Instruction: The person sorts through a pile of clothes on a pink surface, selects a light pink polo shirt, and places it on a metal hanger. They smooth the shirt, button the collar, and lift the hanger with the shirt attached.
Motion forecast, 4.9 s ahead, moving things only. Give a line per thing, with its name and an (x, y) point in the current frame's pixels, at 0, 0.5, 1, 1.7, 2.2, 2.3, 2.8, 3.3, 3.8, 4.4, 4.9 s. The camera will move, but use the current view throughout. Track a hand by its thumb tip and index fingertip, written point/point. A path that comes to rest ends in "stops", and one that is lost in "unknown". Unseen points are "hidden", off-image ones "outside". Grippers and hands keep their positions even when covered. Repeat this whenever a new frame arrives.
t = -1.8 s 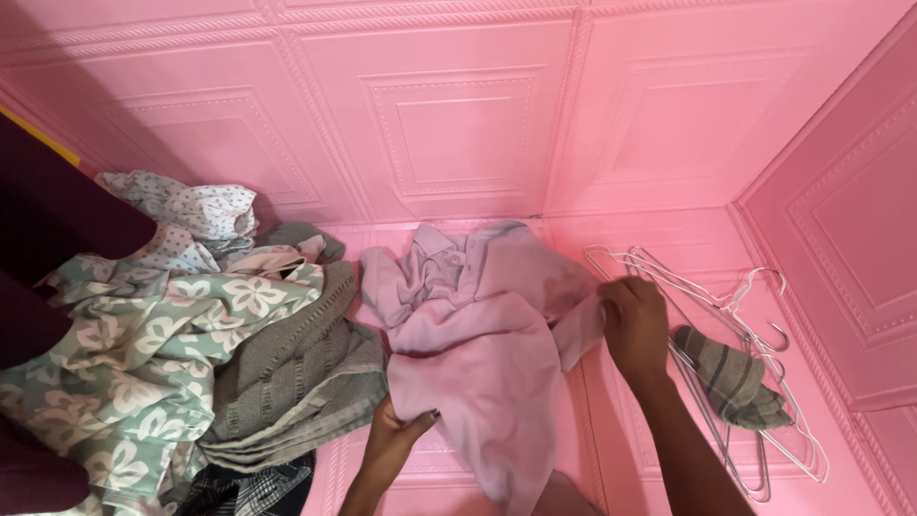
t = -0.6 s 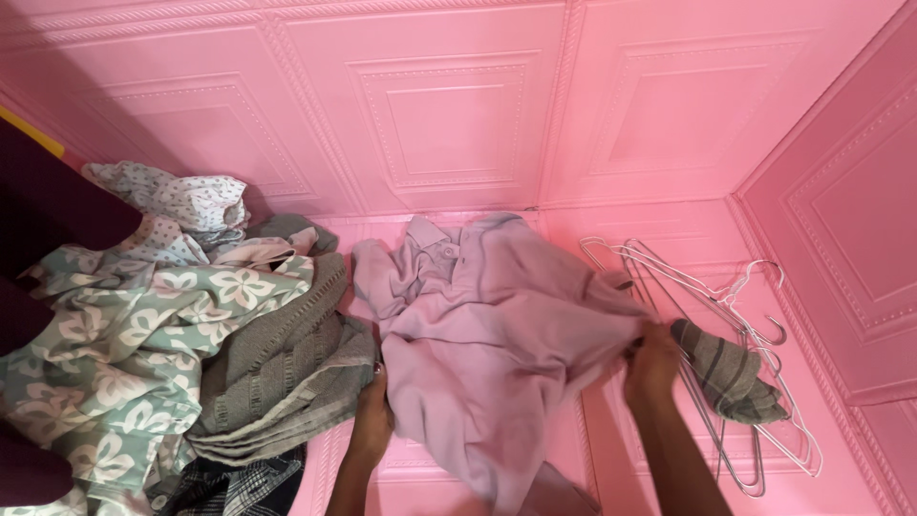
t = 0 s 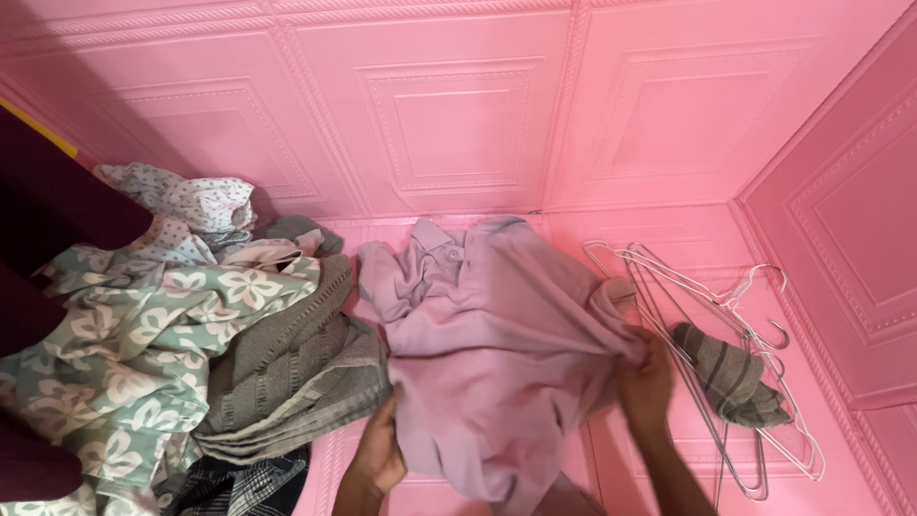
light pink polo shirt: (490, 351) (504, 364) (513, 368) (521, 382) (528, 375) (528, 372) (518, 366) (521, 368) (515, 336) (507, 340) (509, 356)
left hand: (400, 386)/(430, 387) (418, 355)/(404, 351) (403, 323)/(408, 319) (421, 286)/(412, 258) (425, 276)/(415, 271) (429, 289)/(416, 281) (434, 290)/(428, 280) (433, 305)/(426, 298) (419, 235)/(428, 207) (449, 342)/(406, 303) (423, 328)/(420, 336)
right hand: (624, 358)/(631, 329) (542, 371)/(539, 341) (551, 412)/(554, 415) (590, 277)/(587, 263) (600, 263)/(606, 263) (609, 248)/(616, 247) (574, 252)/(565, 243) (564, 309)/(564, 304) (582, 221)/(591, 219) (515, 348)/(514, 309) (513, 332)/(513, 290)

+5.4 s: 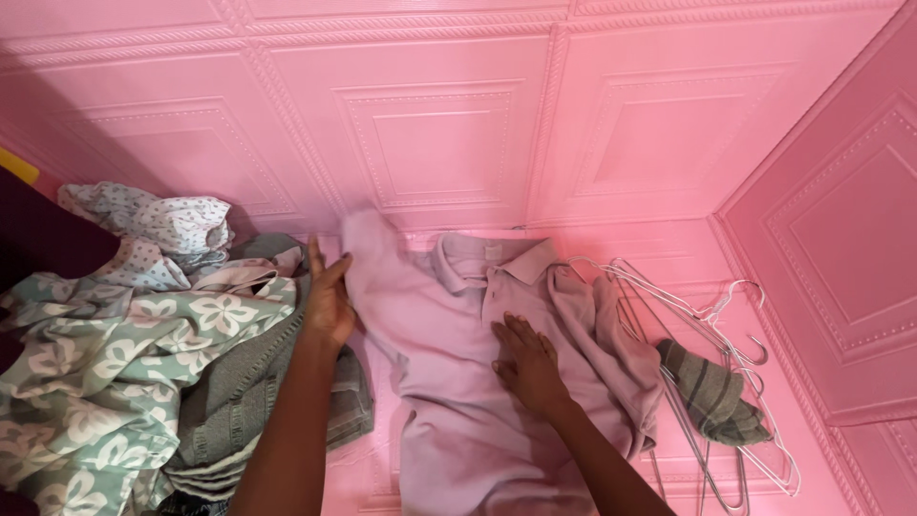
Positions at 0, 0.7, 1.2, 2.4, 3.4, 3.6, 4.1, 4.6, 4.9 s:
left hand: (351, 264)/(323, 243) (398, 312)/(404, 303) (371, 283)/(376, 285) (431, 332)/(433, 306) (385, 363)/(382, 339) (367, 360)/(350, 325) (462, 406)/(455, 359) (468, 367)/(450, 319) (469, 351)/(446, 304)
right hand: (497, 366)/(497, 324) (496, 366)/(497, 325) (497, 367)/(498, 326) (513, 320)/(510, 289) (473, 364)/(471, 327) (484, 355)/(475, 321) (511, 401)/(503, 358) (516, 355)/(504, 321) (575, 345)/(573, 325)

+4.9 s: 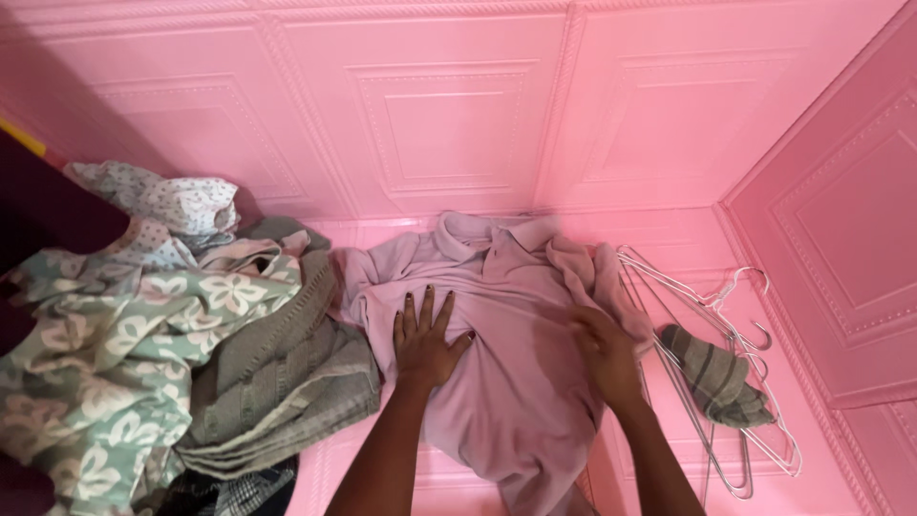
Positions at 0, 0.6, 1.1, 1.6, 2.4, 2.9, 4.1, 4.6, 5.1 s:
light pink polo shirt: (499, 351) (499, 354) (495, 360) (499, 367) (509, 361) (503, 369) (502, 378) (494, 371) (498, 378)
left hand: (471, 338)/(449, 293) (467, 336)/(447, 292) (410, 398)/(390, 361) (400, 396)/(406, 395) (401, 383)/(391, 360) (356, 413)/(333, 391) (475, 390)/(465, 347) (479, 434)/(468, 384) (487, 497)/(473, 444)
right hand: (575, 332)/(574, 313) (601, 396)/(631, 403) (630, 369)/(626, 373) (629, 385)/(643, 339) (674, 372)/(689, 345) (694, 380)/(691, 358) (580, 480)/(571, 469) (574, 378)/(569, 365) (592, 445)/(584, 437)

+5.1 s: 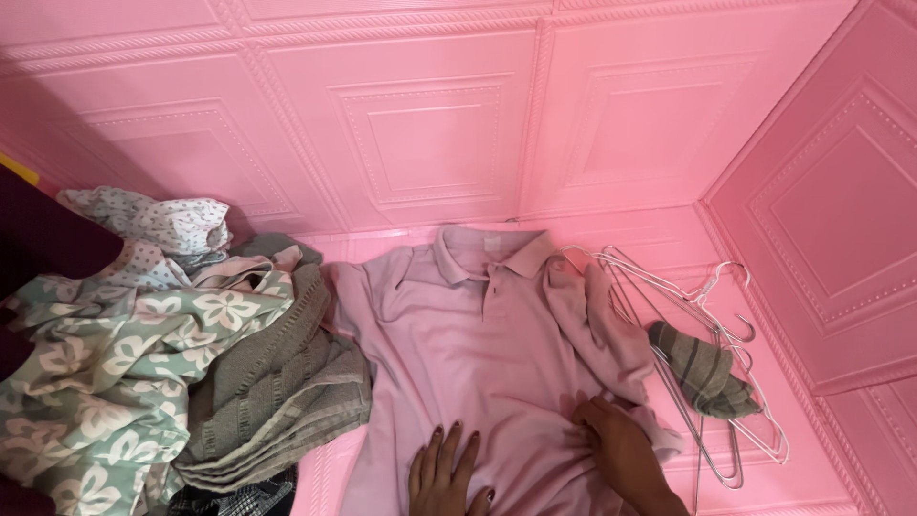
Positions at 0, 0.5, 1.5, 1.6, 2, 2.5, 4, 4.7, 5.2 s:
light pink polo shirt: (494, 373) (489, 376) (503, 385) (504, 384) (504, 378) (507, 388) stops
grey striped cloth: (704, 370) (704, 370) (704, 370) (704, 370) (704, 370) (704, 360) (750, 338) (632, 318) (508, 359)
silver metal wire hanger: (678, 383) (678, 383) (678, 383) (678, 383) (678, 383) (678, 383) (743, 384) (607, 347) (520, 379)
left hand: (488, 488)/(472, 438) (421, 379)/(417, 359) (433, 349)/(402, 317) (426, 348)/(398, 318) (449, 372)/(448, 334) (440, 366)/(436, 340) (438, 368)/(437, 345) (464, 354)/(449, 317) (462, 378)/(467, 367)
right hand: (588, 433)/(579, 426) (533, 385)/(531, 353) (587, 310)/(585, 293) (606, 310)/(606, 296) (567, 335)/(570, 306) (672, 364)/(693, 333) (753, 338)/(755, 324) (631, 333)/(620, 300) (517, 358)/(506, 345)

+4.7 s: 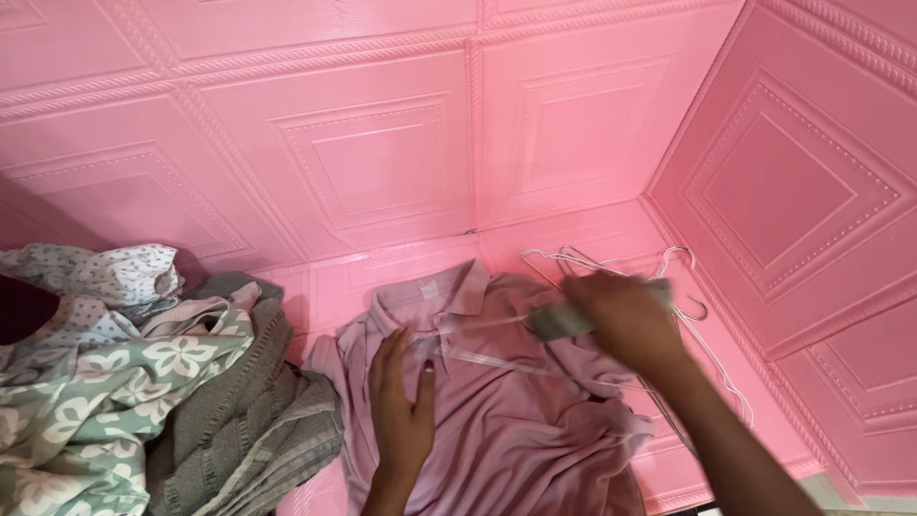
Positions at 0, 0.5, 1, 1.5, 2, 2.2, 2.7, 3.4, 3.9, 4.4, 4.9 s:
grey striped cloth: (585, 314) (471, 367) (500, 350) (487, 310) (418, 350) (410, 347) (452, 345) (449, 366) (471, 372) (486, 363) (544, 338)
silver metal wire hanger: (559, 344) (482, 386) (479, 386) (436, 390) (435, 397) (436, 396) (444, 399) (446, 398) (444, 404) (424, 388) (424, 368)
left hand: (427, 368)/(409, 333) (430, 392)/(434, 380) (439, 385)/(444, 382) (440, 359)/(442, 356) (432, 381)/(429, 383) (436, 382)/(435, 374) (440, 376)/(443, 367) (433, 381)/(420, 354) (447, 371)/(444, 381) (424, 357)/(415, 379) (414, 339)/(412, 361)
right hand: (586, 328)/(573, 298) (481, 365)/(469, 354) (502, 366)/(503, 339) (479, 322)/(500, 291) (404, 375)/(393, 350) (408, 366)/(402, 331) (458, 320)/(452, 315) (440, 387)/(456, 355) (472, 393)/(469, 359) (481, 375)/(486, 357) (529, 356)/(531, 337)

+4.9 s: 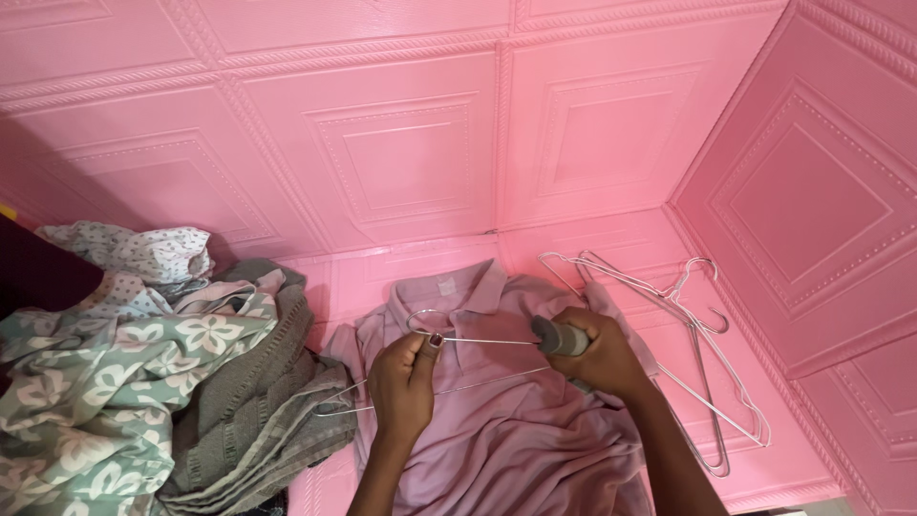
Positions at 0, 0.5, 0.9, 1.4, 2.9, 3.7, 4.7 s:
grey striped cloth: (565, 341) (612, 339) (616, 319) (581, 331) (498, 383) (518, 364) (534, 359)
silver metal wire hanger: (447, 361) (452, 355) (455, 346) (480, 338) (426, 271) (389, 262) (374, 299)
left hand: (437, 334)/(433, 356) (442, 322)/(452, 323) (442, 308)/(450, 319) (473, 297)/(489, 309) (359, 262)/(388, 277) (344, 317)/(402, 255) (437, 318)/(409, 280)
right hand: (548, 358)/(550, 340) (596, 331)/(593, 293) (626, 294)/(622, 272) (597, 302)/(588, 301) (479, 384)/(468, 346) (500, 356)/(495, 337) (539, 328)/(532, 328)

